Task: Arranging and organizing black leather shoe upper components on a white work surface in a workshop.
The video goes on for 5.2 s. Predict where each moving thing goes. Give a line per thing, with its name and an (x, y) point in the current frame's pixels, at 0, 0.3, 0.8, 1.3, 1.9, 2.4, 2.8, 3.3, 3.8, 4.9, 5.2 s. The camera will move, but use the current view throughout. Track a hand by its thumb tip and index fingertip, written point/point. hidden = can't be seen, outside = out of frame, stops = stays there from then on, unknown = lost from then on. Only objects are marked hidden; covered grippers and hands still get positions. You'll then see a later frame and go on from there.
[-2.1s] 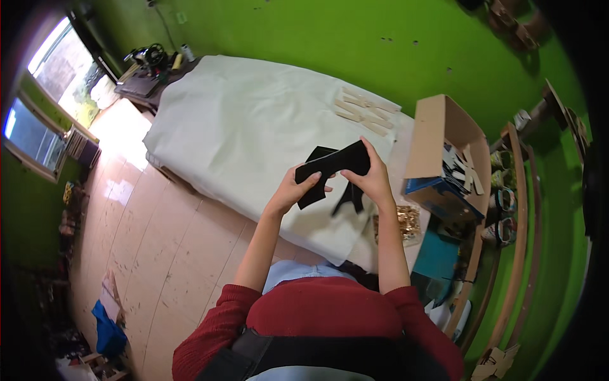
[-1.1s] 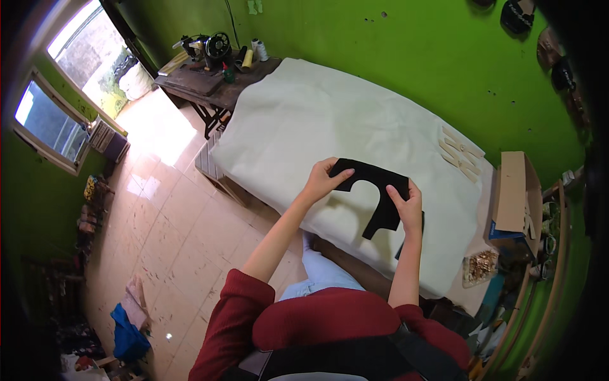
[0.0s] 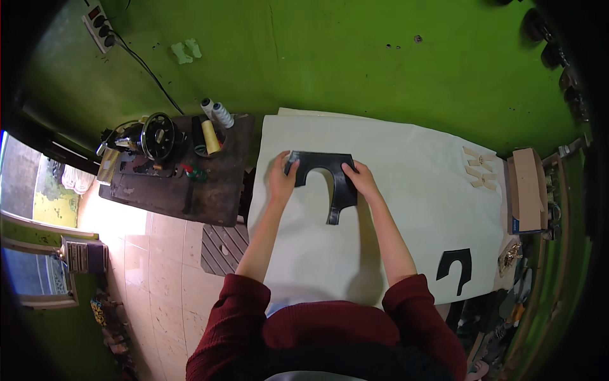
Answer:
black leather U-shaped shoe upper: (333, 166) (313, 135) (313, 134) (313, 132) (307, 131) (318, 133) stops
black leather U-shaped shoe upper: (462, 257) (462, 257) (462, 257) (462, 257) (462, 257) (462, 257) (462, 257) (462, 257) (458, 254) (299, 184) (304, 185)
left hand: (299, 163)/(290, 153) (281, 133)/(277, 129) (284, 135)/(277, 132) (283, 133)/(276, 128) (297, 142)/(295, 126) (303, 142)/(295, 123) (298, 142)/(293, 122) (301, 131)/(297, 119) (388, 241)/(396, 230) (297, 176)/(290, 162) (298, 178)/(284, 163)
right hand: (344, 167)/(345, 168) (322, 134)/(330, 133) (323, 136)/(332, 133) (326, 138)/(334, 132) (305, 144)/(320, 129) (308, 146)/(321, 129) (327, 131)/(330, 124) (434, 233)/(440, 226) (434, 257)/(455, 257) (343, 204)/(324, 185) (349, 190)/(353, 180)

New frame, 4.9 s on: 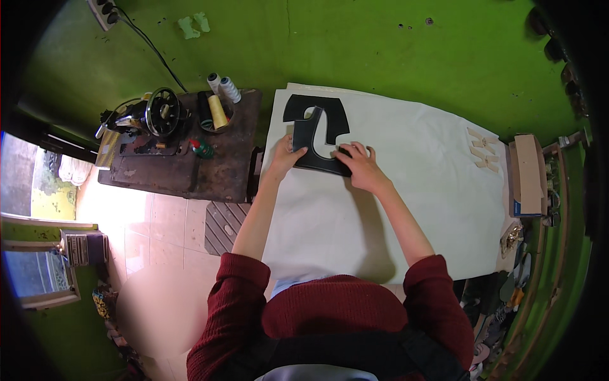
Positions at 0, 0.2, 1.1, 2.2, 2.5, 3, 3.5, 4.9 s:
black leather U-shaped shoe upper: (308, 158) (313, 158) (311, 159) (324, 160) (326, 158) (324, 160) (331, 153) (331, 153)
right hand: (353, 178)/(335, 159) (359, 165)/(363, 154) (341, 165)/(354, 149) (331, 142)/(350, 128) (334, 143)/(352, 131) (338, 135)/(354, 128) (354, 140)/(363, 132) (463, 265)/(474, 251)

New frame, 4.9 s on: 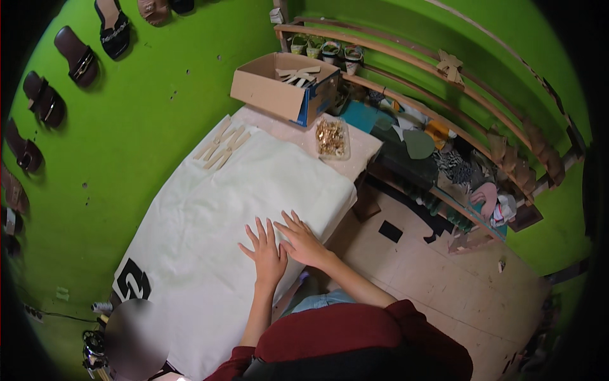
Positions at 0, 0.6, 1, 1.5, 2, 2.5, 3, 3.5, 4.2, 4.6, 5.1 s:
black leather U-shaped shoe upper: hidden hidden hidden hidden (264, 73) (288, 30) (292, 41) (279, 64) (265, 173) (231, 243) (179, 260)
black leather U-shaped shoe upper: hidden hidden hidden hidden hidden hidden hidden (259, 150) (261, 166) (263, 176) (263, 176)
left hand: (281, 246)/(268, 221) (295, 182)/(281, 156) (315, 131)/(291, 107) (312, 124)/(299, 114) (316, 121)/(301, 110) (318, 101)/(292, 94) (260, 86)/(254, 87) (250, 179)/(250, 179) (251, 225)/(243, 228) (229, 277)/(231, 277) (185, 291)/(186, 289)
right hand: (285, 243)/(277, 222) (295, 182)/(285, 160) (316, 128)/(303, 115) (283, 96)/(275, 93) (271, 81)/(265, 79) (291, 40)/(286, 41) (295, 61)/(287, 61) (284, 88)/(277, 88) (282, 180)/(276, 183) (252, 233)/(248, 232) (208, 248)/(208, 250)

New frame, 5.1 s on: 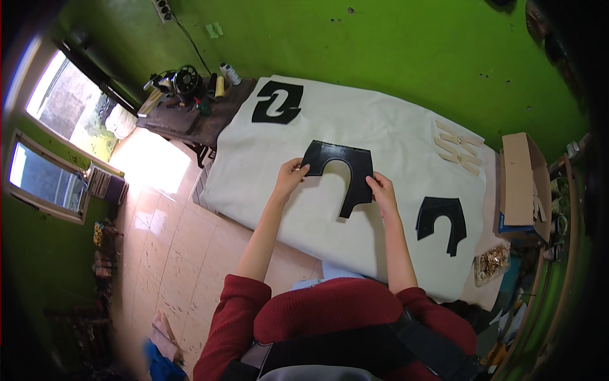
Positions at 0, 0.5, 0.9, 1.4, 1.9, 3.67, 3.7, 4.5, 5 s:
black leather U-shaped shoe upper: (351, 158) (347, 113) (344, 98) stops
black leather U-shaped shoe upper: (451, 210) (451, 210) (451, 210) (451, 210) (451, 210) (451, 209) (450, 208) (304, 153) (322, 127)
left hand: (309, 166)/(310, 164) (305, 115)/(305, 113) (310, 103)/(310, 98) (312, 108)/(314, 98) (327, 116)/(336, 102) (343, 157)/(351, 150) (344, 163)/(353, 156) (300, 143)/(306, 142) (319, 118)/(316, 104)
right hand: (367, 177)/(363, 176) (359, 125)/(360, 125) (358, 106)/(361, 105) (356, 112)/(359, 107) (357, 113)/(357, 107) (422, 215)/(443, 220) (424, 215)/(445, 221) (346, 173)/(357, 160) (358, 137)/(369, 128)

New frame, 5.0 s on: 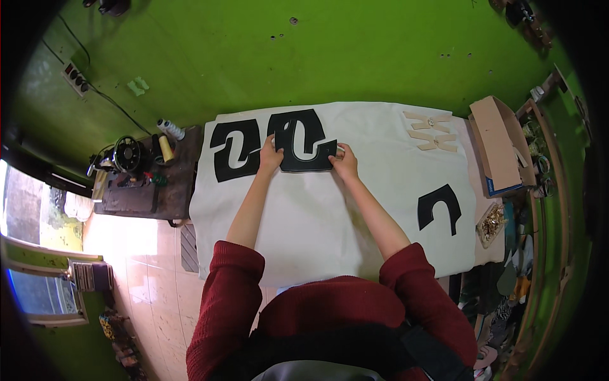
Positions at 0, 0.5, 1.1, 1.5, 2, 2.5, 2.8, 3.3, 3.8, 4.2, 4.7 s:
black leather U-shaped shoe upper: (294, 163) (295, 169) (298, 171) (299, 171) (304, 171) (295, 165) stops
black leather U-shaped shoe upper: (446, 195) (446, 195) (446, 195) (446, 195) (446, 195) (446, 195) (446, 195) (437, 190) (431, 194) (411, 197) (330, 204)
left hand: (283, 150)/(274, 135) (282, 163)/(282, 150) (284, 167)/(284, 153) (288, 163)/(287, 148) (293, 161)/(292, 149) (304, 166)/(300, 150) (324, 183)/(319, 164) (323, 183)/(317, 166) (415, 232)/(397, 209) (390, 217)/(383, 215) (295, 214)/(294, 215)
right hand: (330, 156)/(338, 143) (328, 164)/(334, 151) (328, 166)/(328, 149) (321, 164)/(328, 150) (325, 166)/(326, 152) (356, 206)/(356, 194) (383, 219)/(384, 207) (437, 208)/(442, 198) (438, 206)/(449, 188) (417, 214)/(430, 192) (343, 218)/(350, 199)

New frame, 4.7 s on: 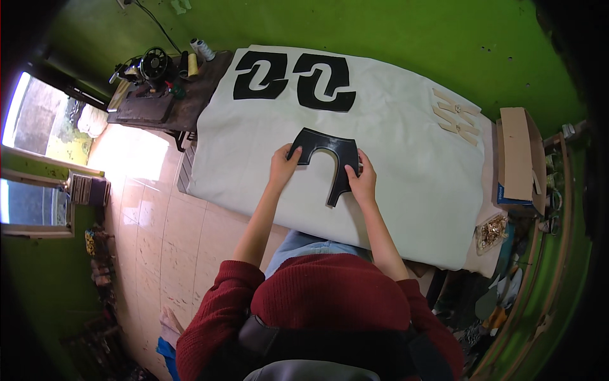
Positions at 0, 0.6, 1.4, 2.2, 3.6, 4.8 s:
black leather U-shaped shoe upper: (338, 148) (330, 129) (324, 128) (336, 131) stops
left hand: (300, 148)/(299, 150) (298, 136)/(297, 122) (305, 140)/(309, 121) (299, 132)/(295, 111) (498, 201)/(513, 193) (496, 204)/(510, 194)
right hand: (347, 166)/(359, 150) (340, 145)/(345, 133) (333, 152)/(336, 131) (341, 166)/(345, 153) (525, 171)/(523, 165) (562, 159)/(549, 157)

